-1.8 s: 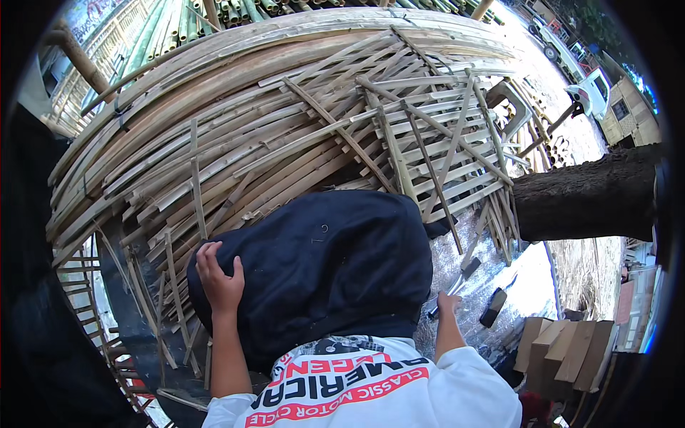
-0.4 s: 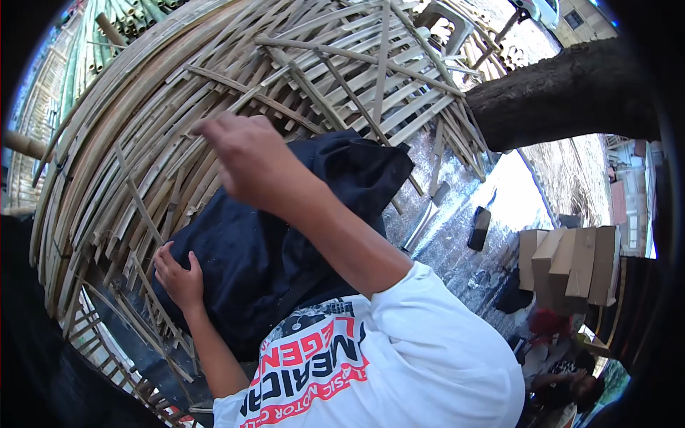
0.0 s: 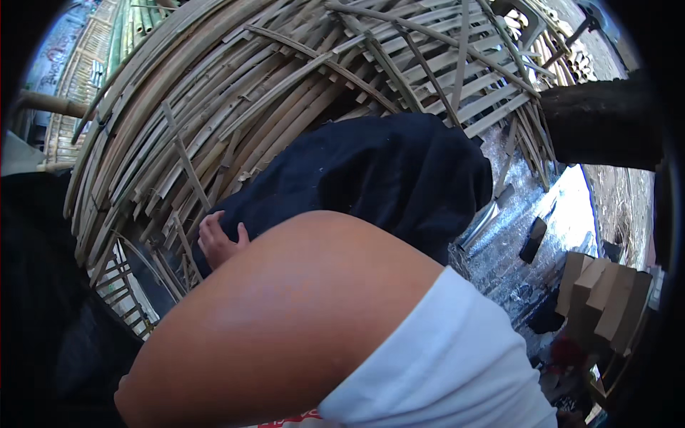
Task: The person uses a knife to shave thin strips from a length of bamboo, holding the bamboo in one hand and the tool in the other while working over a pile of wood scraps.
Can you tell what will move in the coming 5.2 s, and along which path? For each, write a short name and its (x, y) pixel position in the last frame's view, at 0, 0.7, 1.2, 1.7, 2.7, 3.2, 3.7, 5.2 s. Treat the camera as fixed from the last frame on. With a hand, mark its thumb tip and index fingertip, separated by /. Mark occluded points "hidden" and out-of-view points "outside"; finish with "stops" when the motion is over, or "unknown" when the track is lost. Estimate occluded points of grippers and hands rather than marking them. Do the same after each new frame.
flat bamboo strip with a node: (194, 265) (194, 265) (194, 265) (194, 265) (194, 265) (195, 270) (182, 141) (110, 204)
left hand: (242, 225)/(221, 214) (253, 217)/(238, 207) (200, 215)/(193, 210) (230, 217)/(222, 215) (216, 273)/(199, 272) (215, 282)/(209, 283) (194, 209)/(181, 194) (124, 227)/(129, 216)
right hand: (147, 391)/(127, 383) (359, 361)/(367, 365) (309, 358)/(329, 346) (289, 221)/(290, 201) (292, 139)/(285, 131) (297, 149)/(283, 124) (272, 178)/(267, 134) (299, 197)/(295, 172)

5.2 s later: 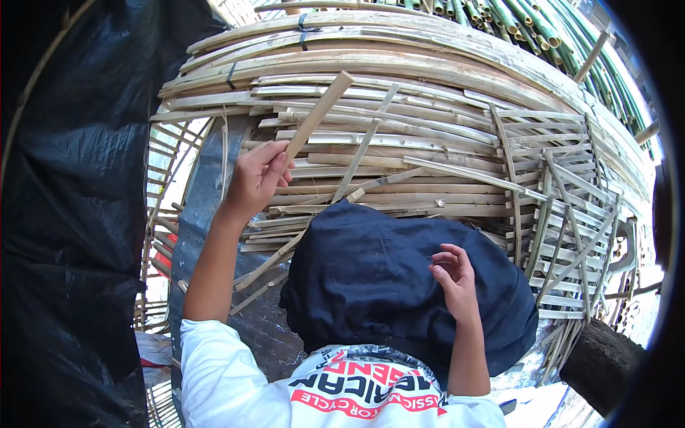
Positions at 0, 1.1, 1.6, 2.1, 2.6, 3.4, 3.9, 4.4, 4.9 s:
flat bamboo strip with a node: (308, 126) (503, 231) (470, 214) (392, 171) (399, 205) (384, 230) (382, 228) (381, 221) (373, 222)
metal-handled knife: hidden hidden hidden hidden hidden (386, 225) (385, 241) (413, 204) (449, 217)
left hand: (283, 152)/(293, 146) (412, 326)/(397, 337) (410, 316)/(397, 317) (344, 278)/(333, 294) (332, 296)/(320, 303) (323, 297)/(312, 310) (322, 300)/(309, 313) (321, 299)/(309, 312) (318, 295)/(304, 314)
right hand: (434, 268)/(442, 247) (483, 265)/(479, 259) (553, 329)/(550, 328) (465, 369)/(468, 372) (494, 368)/(487, 372) (405, 259)/(421, 254) (402, 264)/(430, 262) (434, 235)/(458, 236) (447, 249)/(452, 241)

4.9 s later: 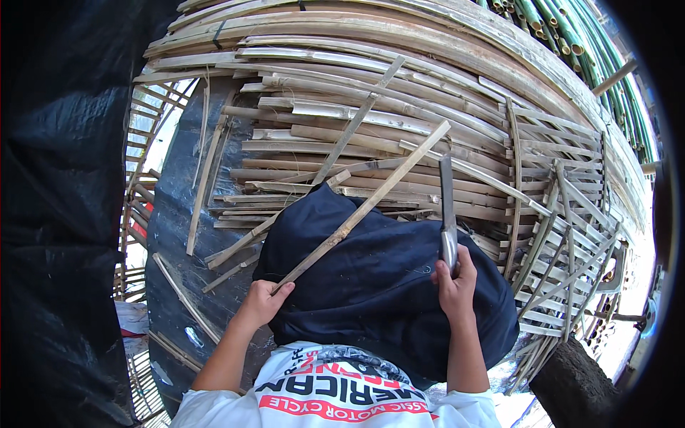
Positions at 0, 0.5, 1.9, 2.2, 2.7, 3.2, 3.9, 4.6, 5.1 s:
flat bamboo strip with a node: (362, 212) (358, 207) (353, 190) (353, 187) (352, 191) (342, 186) (347, 176) (347, 174) (336, 172)
metal-handled knife: (448, 221) (388, 193) (379, 200) (420, 185) (455, 155) (397, 146) (432, 156) (461, 134) (368, 166)
left hand: (292, 285)/(276, 302) (293, 275)/(274, 299) (288, 271)/(270, 297) (287, 270)/(270, 297) (290, 265)/(272, 292) (286, 264)/(271, 291) (284, 264)/(269, 290) (285, 264)/(271, 292) (284, 255)/(271, 288)
right hand: (440, 258)/(447, 249) (402, 219)/(425, 222) (391, 221)/(417, 219) (423, 209)/(437, 219) (458, 176)/(469, 192) (403, 167)/(423, 180) (439, 173)/(456, 190) (461, 154)/(464, 175) (386, 182)/(412, 176)

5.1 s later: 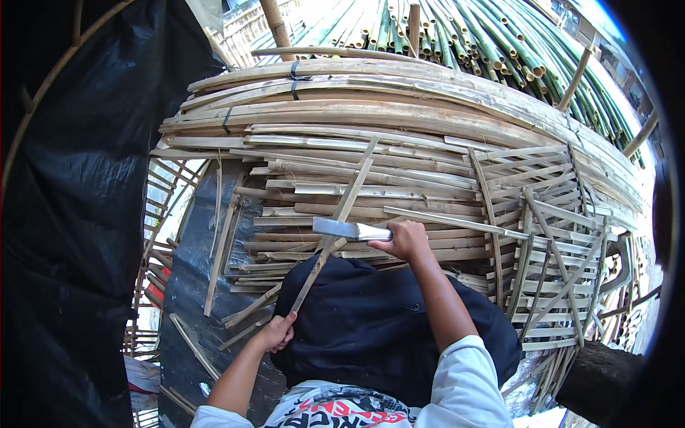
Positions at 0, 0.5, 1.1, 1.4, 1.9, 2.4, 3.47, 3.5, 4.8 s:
flat bamboo strip with a node: (332, 240) (334, 243) (350, 256) (357, 280) (357, 280) (364, 279) (359, 280) (360, 279) (353, 274)
metal-handled knife: (356, 231) (351, 254) (399, 264) (371, 284) (374, 279) (424, 254) (432, 220) (432, 220) (388, 246)
left hand: (293, 311)/(283, 340) (293, 314)/(280, 341) (298, 324)/(288, 348) (301, 340)/(291, 349) (305, 337)/(293, 345) (304, 338)/(292, 347) (300, 333)/(282, 353) stops
right hand: (371, 242)/(394, 235) (368, 268)/(395, 256) (408, 283)/(420, 273) (382, 306)/(399, 303) (390, 294)/(415, 286) (425, 272)/(432, 290) (429, 250)/(448, 257) (436, 242)/(453, 251) (399, 261)/(421, 264)

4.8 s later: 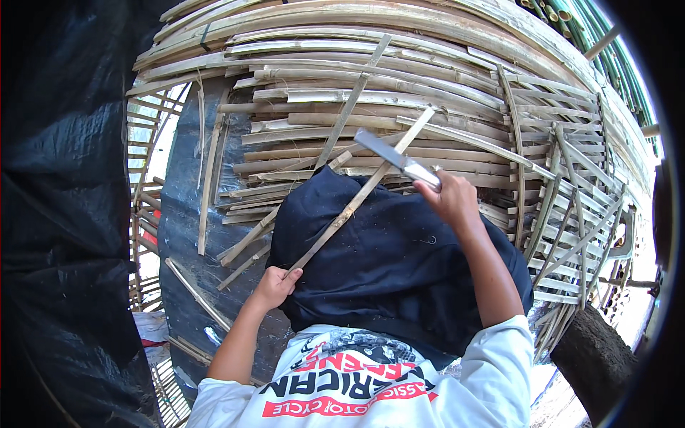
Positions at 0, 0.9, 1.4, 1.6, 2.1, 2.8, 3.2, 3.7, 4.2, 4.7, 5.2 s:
flat bamboo strip with a node: (361, 196) (363, 181) (347, 189) (346, 199) (327, 227) (329, 210) (330, 197) (333, 200) (336, 200) (334, 201) (337, 209)
metal-handled knife: (404, 164) (461, 122) (436, 178) (382, 213) (360, 233) (353, 231) (374, 198) (365, 197) (451, 142) (414, 111) (396, 204)
left hand: (301, 268)/(288, 292) (295, 265)/(280, 287) (283, 267)/(271, 292) (276, 271)/(266, 293) (279, 298)/(264, 300) (284, 283)/(274, 297) (292, 276)/(285, 294) (292, 278)/(288, 296) (292, 277)/(287, 299) (292, 277)/(286, 298) (295, 287)/(281, 303)
right hand: (417, 183)/(441, 188) (469, 144)/(484, 160) (443, 201)/(455, 197) (402, 234)/(419, 223) (376, 252)/(403, 245) (371, 243)/(400, 231) (391, 211)/(421, 190) (382, 212)/(413, 195) (450, 162)/(462, 164) (420, 133)/(446, 146) (404, 228)/(425, 224)

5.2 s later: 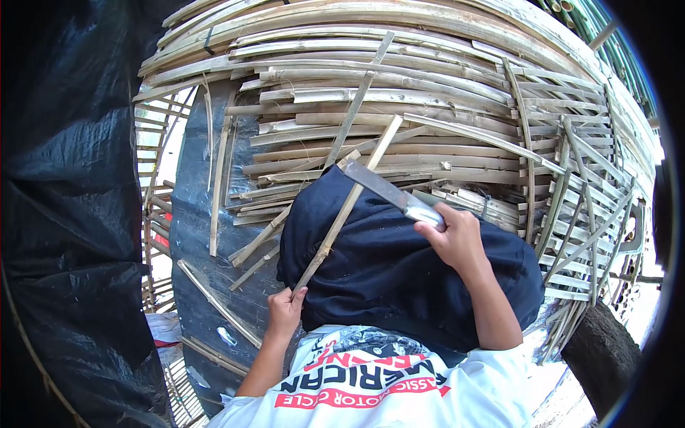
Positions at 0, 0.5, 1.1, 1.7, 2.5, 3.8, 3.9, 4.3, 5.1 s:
flat bamboo strip with a node: (347, 208) (353, 212) (354, 208) (344, 201) (348, 198) (344, 189) (348, 187) (348, 191) (356, 195)
metal-handled knife: (406, 202) (369, 221) (466, 169) (358, 201) (362, 219) (432, 93) (514, 78) (364, 198) (381, 194)
left hand: (307, 287)/(293, 303) (307, 286)/(298, 295) (311, 284)/(302, 294) (310, 279)/(301, 293) (307, 280)/(295, 296) (305, 273)/(300, 294) (309, 272)/(302, 294) (309, 274)/(302, 294) (312, 278)/(302, 297)
right hand: (414, 226)/(435, 221) (387, 237)/(421, 226) (467, 190)/(484, 199) (379, 212)/(410, 195) (380, 239)/(411, 230) (442, 112)/(470, 121) (513, 93)/(529, 120) (384, 218)/(419, 208) (397, 212)/(431, 200)

